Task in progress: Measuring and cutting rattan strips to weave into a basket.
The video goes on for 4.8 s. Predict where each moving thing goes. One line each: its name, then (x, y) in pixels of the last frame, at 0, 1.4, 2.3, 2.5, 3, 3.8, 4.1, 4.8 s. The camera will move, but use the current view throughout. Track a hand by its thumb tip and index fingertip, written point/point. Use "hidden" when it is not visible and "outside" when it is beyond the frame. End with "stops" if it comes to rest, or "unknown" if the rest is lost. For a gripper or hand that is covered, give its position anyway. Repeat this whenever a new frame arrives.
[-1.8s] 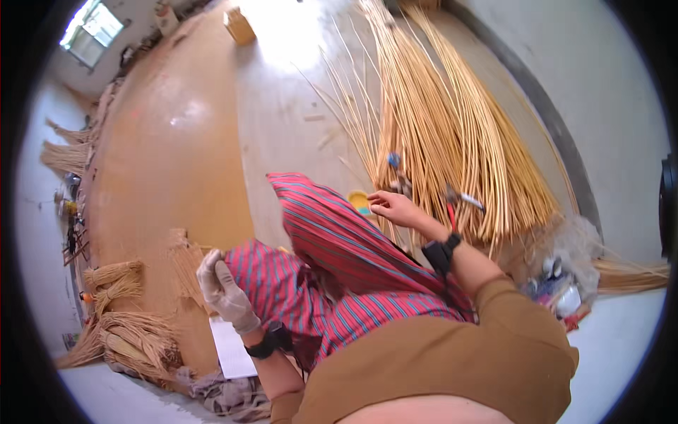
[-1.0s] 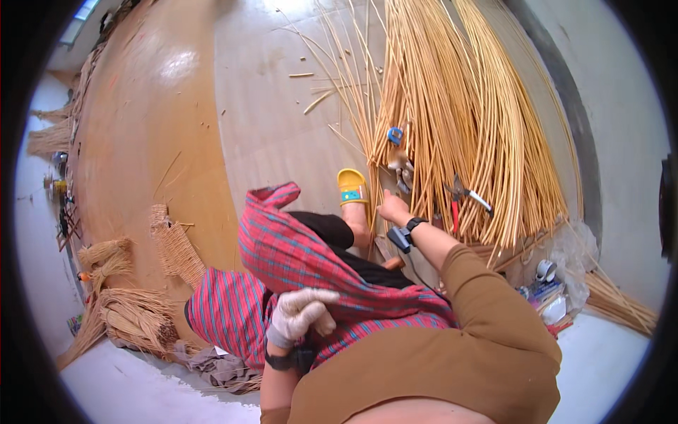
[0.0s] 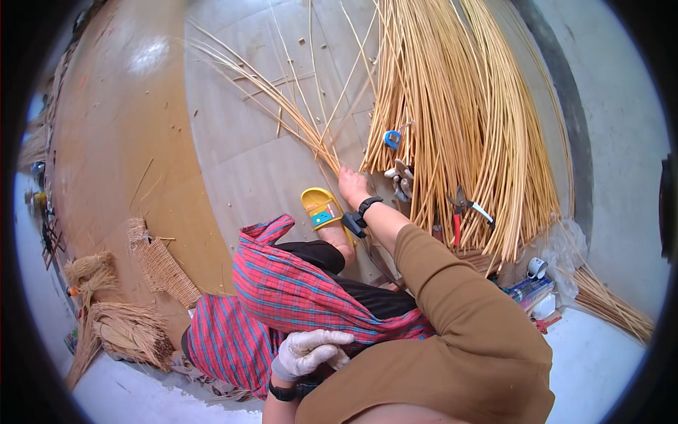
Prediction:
bunch of long rattan strips: hidden hidden (383, 85) (392, 91) (342, 306) (230, 356) (226, 287) (216, 240)
left hand: (332, 348)/(347, 337) (337, 356)/(354, 344) (329, 351)/(343, 338) (328, 344)/(346, 330) (369, 389)/(365, 322) (324, 364)/(346, 355) (308, 321)/(331, 313) (318, 308)/(343, 302)
right hand: (344, 178)/(345, 174) (382, 149)/(388, 136) (373, 131)/(380, 131) (388, 134)/(388, 137) (383, 358)/(377, 365) (424, 215)/(422, 214) (392, 197)/(388, 197) (361, 158)/(377, 156)

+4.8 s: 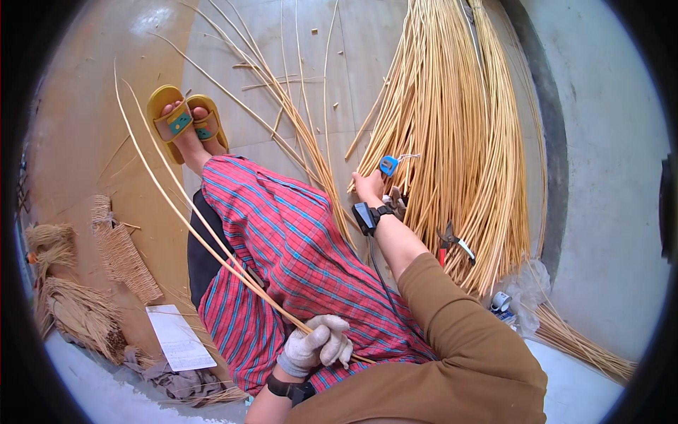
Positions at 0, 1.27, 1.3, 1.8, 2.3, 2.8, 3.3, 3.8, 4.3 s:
bunch of long rattan strips: (207, 242) (209, 228) (200, 228) (239, 251) (255, 345) outside (170, 327) (206, 322) (205, 328)
left hand: (318, 329)/(346, 324) (317, 320)/(341, 312) (317, 320)/(340, 311) (324, 311)/(349, 295) (313, 401)/(327, 350) outside (194, 331)/(183, 300) (218, 323)/(228, 299) (209, 325)/(219, 307)
right hand: (355, 174)/(370, 176) (380, 158)/(368, 158) (383, 153)/(372, 154) (382, 243)/(372, 250) (318, 419)/(316, 413) (370, 209)/(359, 207) (333, 285)/(316, 279) outside outside

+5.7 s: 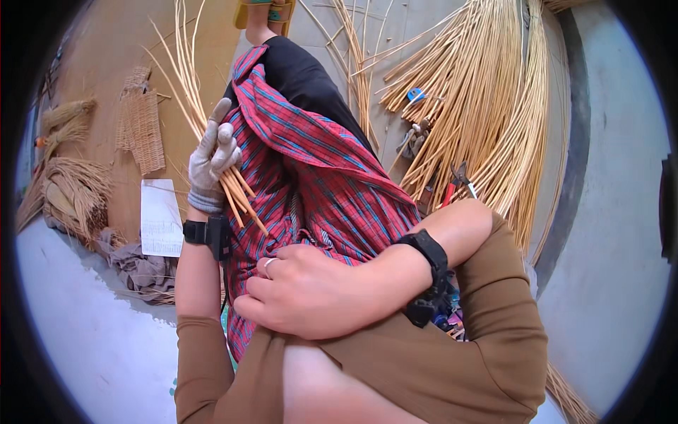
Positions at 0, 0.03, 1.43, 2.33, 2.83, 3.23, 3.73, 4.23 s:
bunch of long rattan strips: (199, 119) (199, 117) (172, 37) (176, 33) (163, 57) (176, 67) (170, 74) (171, 82)
left hand: (208, 125)/(229, 101) (208, 124)/(229, 101) (172, 127)/(187, 98) (174, 121)/(186, 95) (165, 146)/(175, 114) (165, 140)/(178, 108) (167, 141)/(176, 108) (181, 135)/(189, 104)
right hand: (275, 315)/(272, 304) (273, 313)/(271, 302) (394, 67)/(403, 72) (409, 66)/(427, 74) (409, 88)/(412, 91) (413, 88)/(413, 88) (418, 80)/(415, 82) (431, 67)/(430, 70)

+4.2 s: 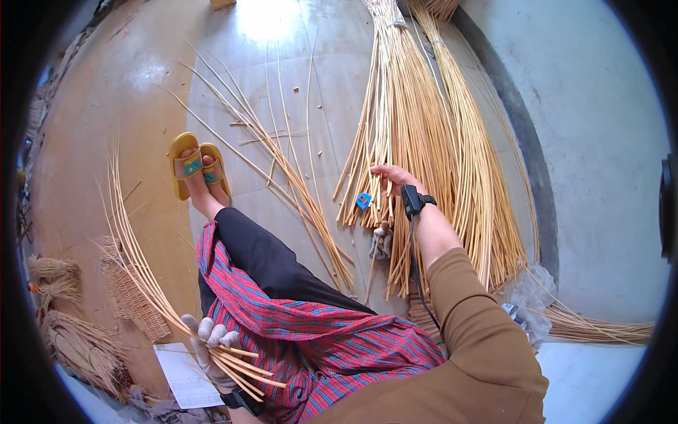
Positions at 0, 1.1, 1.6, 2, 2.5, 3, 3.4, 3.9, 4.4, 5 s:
red-handled pruning shears: (433, 256) (433, 256) (433, 256) (433, 256) (433, 256) (433, 256) (433, 256) (433, 256) (433, 256) (297, 222)
bunch of long rattan strips: (159, 299) (175, 304) (195, 354) (187, 340) (176, 292) (211, 274) (223, 293) (177, 386) (271, 346) (352, 397)
left hand: (193, 342)/(185, 314) (213, 320)/(210, 297) (249, 393)/(227, 335) (246, 393)/(219, 337) (266, 355)/(244, 320) (288, 342)/(265, 305) (341, 383)/(315, 348) (288, 401)/(244, 391) (287, 349)/(282, 338) (356, 411)/(357, 391)
right hand: (371, 168)/(371, 170) (315, 270)/(290, 262) (249, 385)/(235, 375) (270, 393)/(261, 349) (249, 187)/(267, 169) (282, 160)/(268, 162) (294, 373)/(271, 347) (289, 343)/(256, 340) (416, 267)/(444, 241) (297, 239)/(308, 209)

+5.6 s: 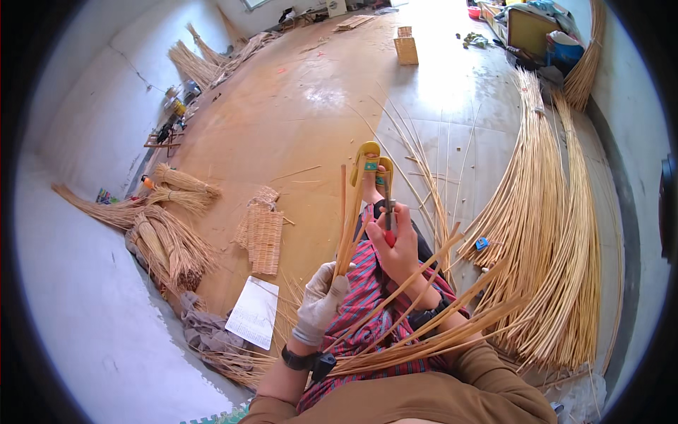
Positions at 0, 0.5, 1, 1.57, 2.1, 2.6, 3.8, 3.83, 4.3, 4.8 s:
red-handled pruning shears: (389, 215) (373, 234) (384, 207) (388, 216) (395, 203) (390, 206) (403, 211) (399, 211) (412, 204) (411, 193)
bunch of long rattan strips: (376, 358) (381, 359) (381, 352) (384, 352) (388, 350) (391, 351) (395, 351) (395, 351) (384, 356) (385, 353)
left hand: (343, 274)/(351, 267) (344, 270)/(353, 267) (347, 274)/(355, 274) (347, 274)/(358, 271) (353, 279)/(364, 282) (359, 283)/(371, 285) (393, 316)/(390, 299) (398, 320)/(394, 304) (342, 276)/(348, 284) (349, 282)/(355, 289)
right hand: (369, 225)/(384, 210) (354, 244)/(376, 218) (369, 220)/(390, 191) (374, 226)/(392, 209) (379, 213)/(392, 204) (377, 217)/(388, 203) (386, 226)/(389, 227) (383, 227)/(387, 227) (388, 223)/(397, 218) (387, 214)/(398, 208)

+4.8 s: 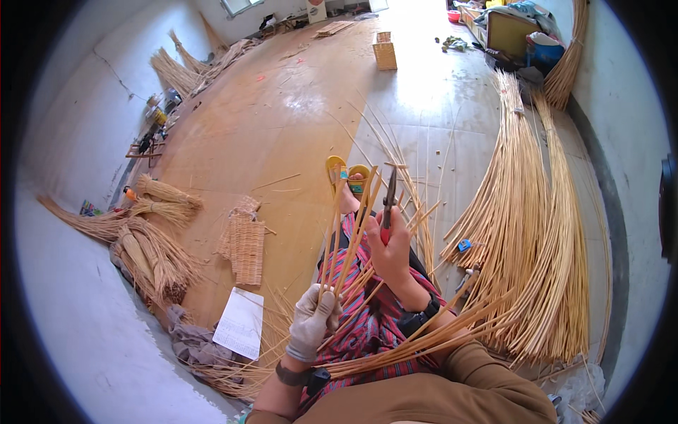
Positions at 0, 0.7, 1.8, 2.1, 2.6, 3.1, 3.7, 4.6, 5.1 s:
red-handled pruning shears: (389, 201) (365, 205) (389, 211) (377, 212) (400, 208) (378, 219) (383, 203) (399, 218) (385, 221)
bunch of long rattan strips: (371, 360) (370, 360) (371, 360) (369, 335) (346, 322) (349, 323) (351, 324) (347, 329) (338, 324)
left hand: (330, 292)/(337, 299) (336, 296)/(347, 303) (367, 313)/(365, 299) (395, 341)/(394, 332) (345, 285)/(349, 292) (347, 287)/(352, 291) (351, 288)/(356, 293) (357, 286)/(351, 280) (397, 360)/(395, 349)
right hand: (364, 223)/(376, 217) (352, 227)/(364, 191) (372, 227)/(373, 224) (366, 230)/(366, 231) (378, 227)/(390, 208) (363, 236)/(378, 219) (374, 219)/(387, 207) (379, 232)/(377, 234) (373, 236)/(372, 236)

